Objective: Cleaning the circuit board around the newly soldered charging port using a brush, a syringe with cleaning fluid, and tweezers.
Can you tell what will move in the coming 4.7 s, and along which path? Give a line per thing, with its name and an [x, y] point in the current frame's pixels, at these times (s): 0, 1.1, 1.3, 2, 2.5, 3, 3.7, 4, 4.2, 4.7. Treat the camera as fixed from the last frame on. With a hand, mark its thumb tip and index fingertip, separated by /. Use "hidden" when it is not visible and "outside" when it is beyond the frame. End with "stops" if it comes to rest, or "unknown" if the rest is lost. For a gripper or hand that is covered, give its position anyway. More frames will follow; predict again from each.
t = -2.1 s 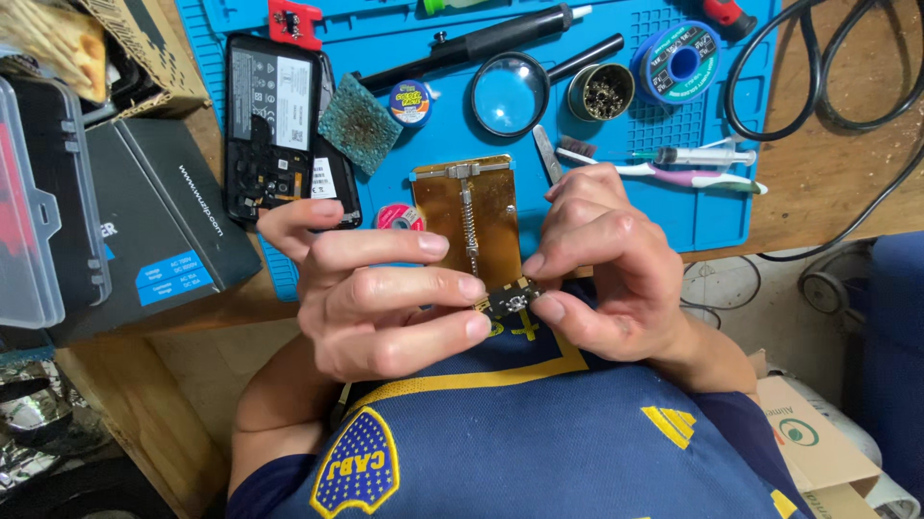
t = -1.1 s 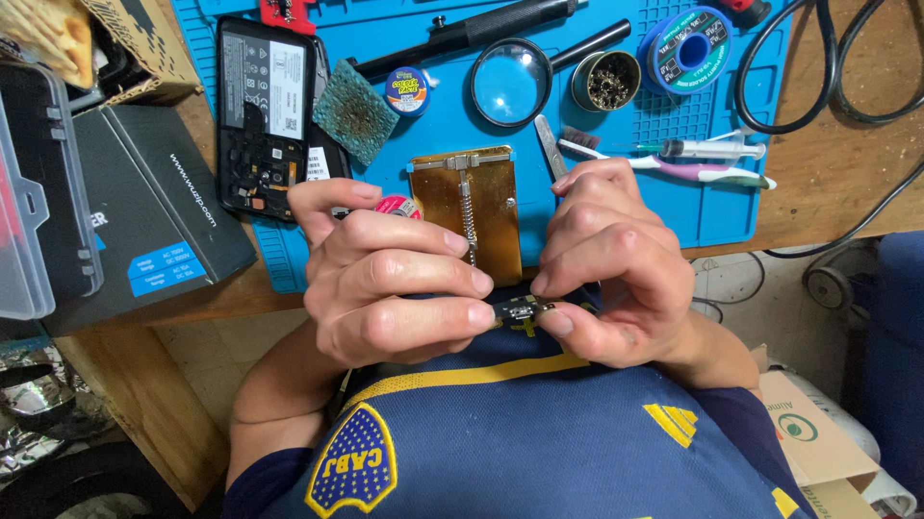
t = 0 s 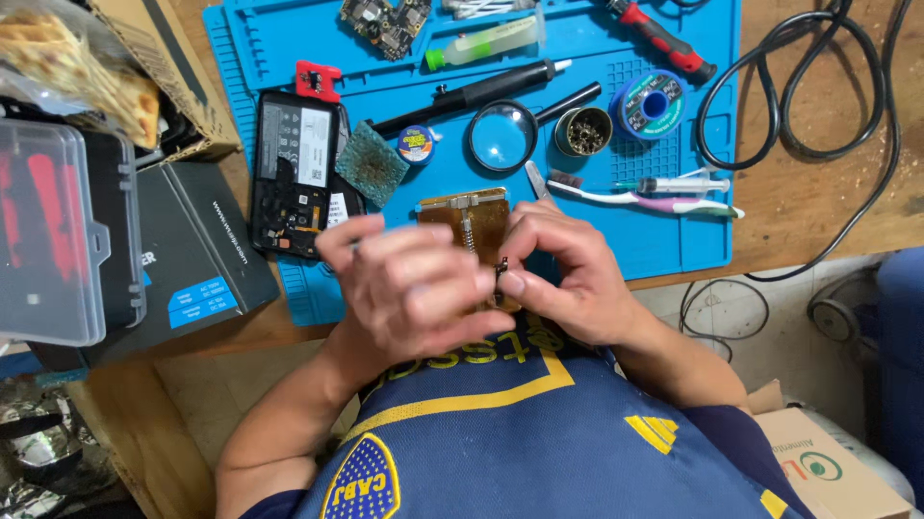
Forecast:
small black charging-port circuit board: [500, 281] [546, 243] [539, 246] [532, 253] [529, 257] [527, 258] [528, 263] [527, 269] [527, 275] [522, 280]
clear syringe with green needle hub: [677, 185] [672, 180] [671, 174] [654, 263] [634, 261] [629, 266] [628, 244] [639, 248] [647, 250] [651, 287]
left hand: [517, 316]/[480, 276] [570, 273]/[544, 212] [563, 273]/[540, 217] [549, 282]/[536, 224] [547, 287]/[534, 228] [547, 287]/[535, 229] [549, 288]/[534, 232] [548, 299]/[534, 234] [548, 309]/[535, 243] [545, 326]/[531, 248]
right hand: [503, 277]/[513, 280] [673, 185]/[694, 165] [679, 176]/[694, 165] [686, 272]/[721, 256] [666, 268]/[706, 255] [658, 272]/[694, 257] [661, 253]/[703, 241] [674, 251]/[717, 243] [678, 251]/[720, 241] [685, 289]/[725, 276]

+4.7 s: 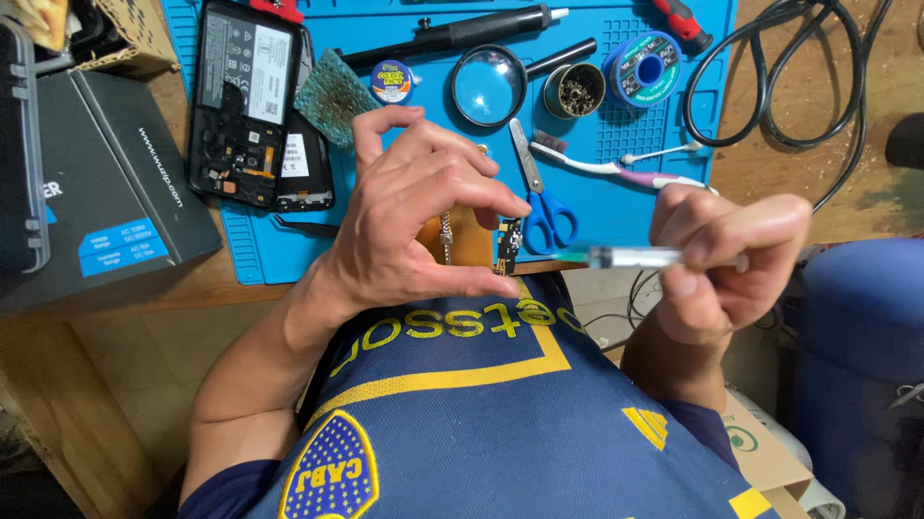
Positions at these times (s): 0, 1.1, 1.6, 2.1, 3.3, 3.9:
small black charging-port circuit board: [507, 245] [499, 244] [495, 246] [495, 246] [502, 223] [501, 234]
clear syringe with green needle hub: [645, 258] [649, 245] [646, 235] [644, 237] [558, 177] [558, 177]
pink and white toothbrush: [625, 173] [625, 173] [625, 173] [625, 173] [672, 171] [613, 215]
left hand: [528, 295]/[518, 211] [506, 298]/[511, 209] [501, 299]/[507, 208] [502, 298]/[507, 210] [524, 255]/[508, 184] [515, 275]/[507, 193]
right hand: [675, 264]/[714, 252] [679, 251]/[719, 241] [682, 243]/[725, 234] [680, 247]/[720, 237] [684, 178]/[696, 171] [643, 226]/[631, 198]

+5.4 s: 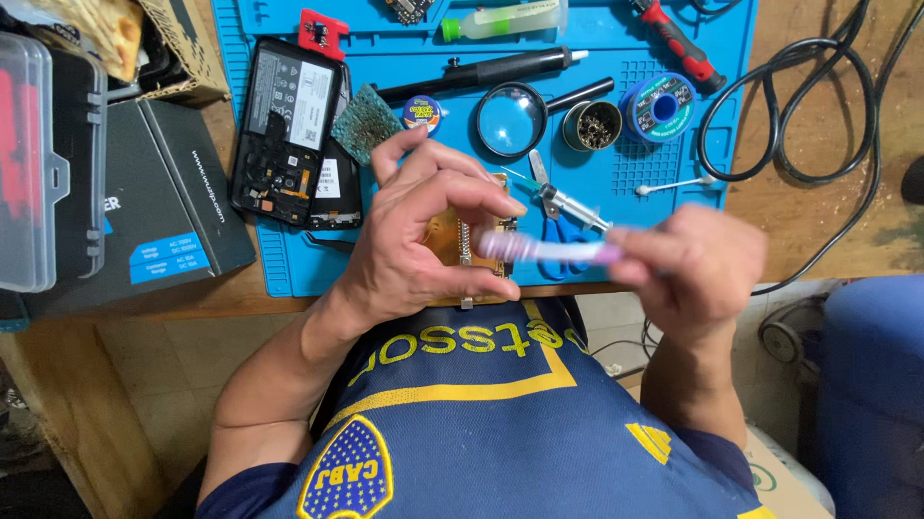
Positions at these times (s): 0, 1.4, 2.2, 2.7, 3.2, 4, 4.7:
small black charging-port circuit board: [505, 247] [521, 247] [519, 250] [516, 254] [487, 268] [513, 265] [518, 260]
pink and white toothbrush: [599, 252] [602, 263] [623, 249] [638, 250] [592, 255] [587, 281] [578, 215]
left hand: [515, 296]/[511, 209] [544, 275]/[526, 212] [540, 277]/[525, 212] [534, 288]/[523, 218] [490, 322]/[495, 228] [511, 317]/[526, 232] [536, 294]/[522, 219]
right hand: [612, 266]/[612, 235] [603, 264]/[609, 252] [631, 257]/[632, 234] [654, 262]/[648, 236] [609, 266]/[597, 246] [531, 298]/[536, 247] [529, 263]/[542, 265]

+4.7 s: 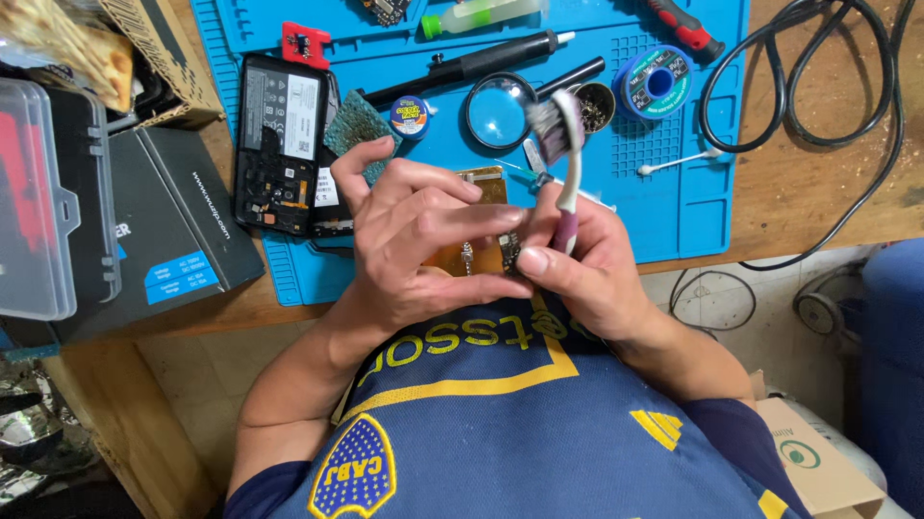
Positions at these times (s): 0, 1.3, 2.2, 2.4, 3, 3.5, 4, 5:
small black charging-port circuit board: [511, 252] [497, 245] [500, 256] [501, 259] [502, 260] [505, 256] [503, 260] [488, 253]
clear syringe with green needle hub: hidden [598, 186] [645, 260] [623, 254] [624, 238] [642, 249] [638, 248] [620, 145]
pink and white toothbrush: [569, 202] [573, 232] [573, 232] [573, 232] [573, 232] [573, 232] [573, 232] [612, 237]
left hand: [531, 286]/[511, 211] [520, 284]/[501, 204] [520, 296]/[507, 215] [523, 298]/[509, 220] [526, 298]/[510, 221] [526, 297]/[513, 218] [526, 300]/[512, 221] [505, 300]/[498, 211]
right hand: [522, 254]/[538, 255] [582, 189]/[616, 181] [690, 262]/[726, 243] [663, 257]/[706, 232] [661, 242]/[705, 227] [681, 256]/[728, 241] [667, 244]/[715, 233] [607, 260]/[627, 233]

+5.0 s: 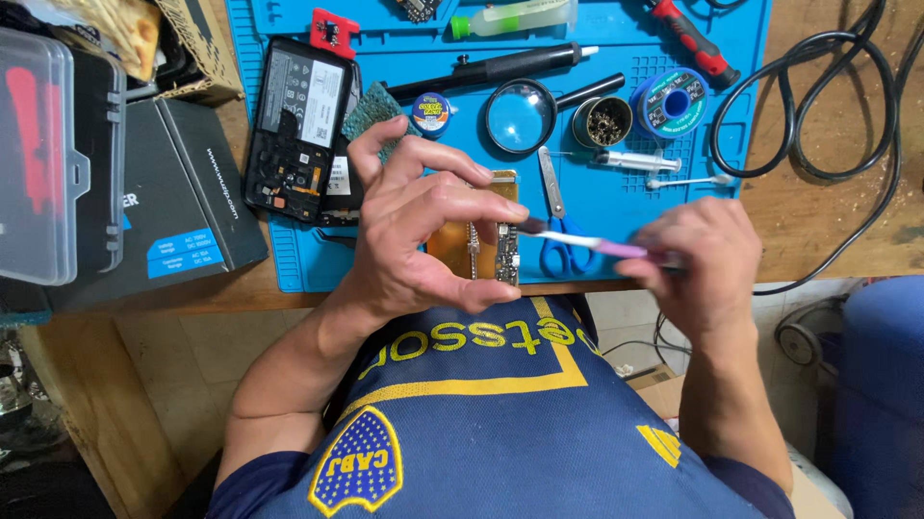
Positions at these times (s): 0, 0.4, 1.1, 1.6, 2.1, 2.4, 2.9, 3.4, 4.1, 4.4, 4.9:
small black charging-port circuit board: [507, 252] [511, 254] [512, 255] [513, 258] [515, 261] [517, 263] [513, 258] [515, 261] [522, 264] [519, 260] [416, 227]
pink and white toothbrush: [618, 249] [629, 257] [619, 238] [628, 246] [614, 245] [624, 250] [606, 266] [623, 276] [610, 274] [607, 270] [641, 223]
left hand: [521, 299]/[518, 212] [530, 297]/[523, 218] [527, 293]/[515, 212] [529, 295]/[522, 215] [531, 294]/[525, 223] [530, 299]/[526, 220] [528, 305]/[525, 229] [525, 301]/[524, 223] [540, 290]/[535, 233] [536, 284]/[532, 226] [442, 280]/[413, 185]
right hand: [613, 271]/[632, 247] [626, 261]/[650, 239] [626, 249]/[644, 237] [630, 252]/[658, 240] [615, 251]/[643, 238] [625, 257]/[656, 246] [607, 273]/[629, 254] [627, 284]/[644, 266] [606, 283]/[629, 265] [604, 279]/[623, 261] [648, 232]/[674, 215]

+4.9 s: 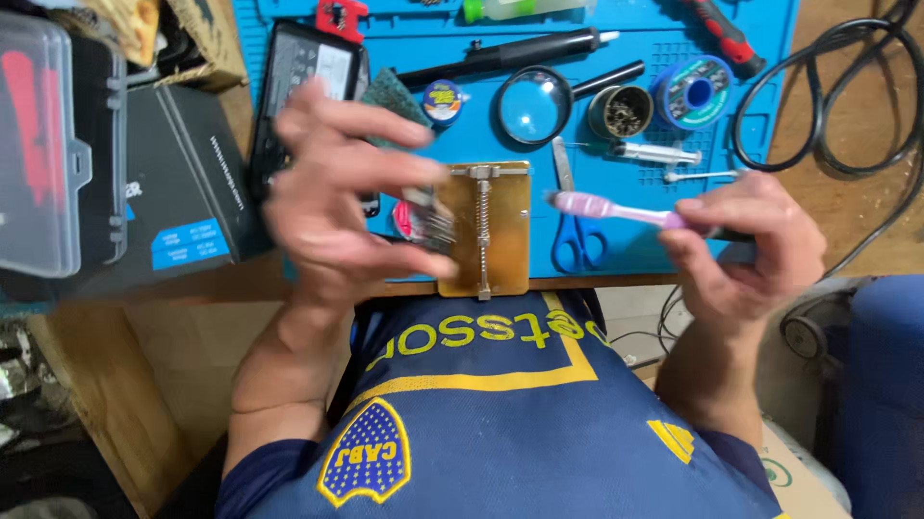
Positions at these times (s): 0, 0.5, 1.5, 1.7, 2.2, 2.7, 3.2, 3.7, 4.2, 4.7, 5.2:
small black charging-port circuit board: [429, 221] [342, 223] [324, 225] [328, 226] [428, 225] [464, 230] [477, 240] [449, 214] [425, 207] [332, 170] [215, 223]
pink and white toothbrush: [660, 218] [631, 200] hidden hidden hidden [625, 197] stops
small white cotton swab piece: hidden hidden hidden hidden [534, 162] [530, 221] [532, 228] hidden hidden hidden hidden
left hand: [455, 276]/[426, 176] [362, 282]/[326, 173] [352, 272]/[307, 187] [358, 268]/[308, 184] [442, 268]/[422, 184] [478, 277]/[456, 187] [495, 285]/[474, 195] [465, 259]/[438, 174] [441, 256]/[407, 161] [323, 227]/[331, 113] [179, 291]/[245, 146]
right hand: [668, 227]/[695, 210] [622, 206]/[641, 194] [463, 70]/[495, 78] [478, 81]/[499, 80] [530, 170]/[551, 150] [540, 217]/[580, 190] [531, 233]/[556, 210] [683, 233]/[675, 235] [651, 223]/[654, 200] [570, 234]/[585, 239] [360, 253]/[404, 232]

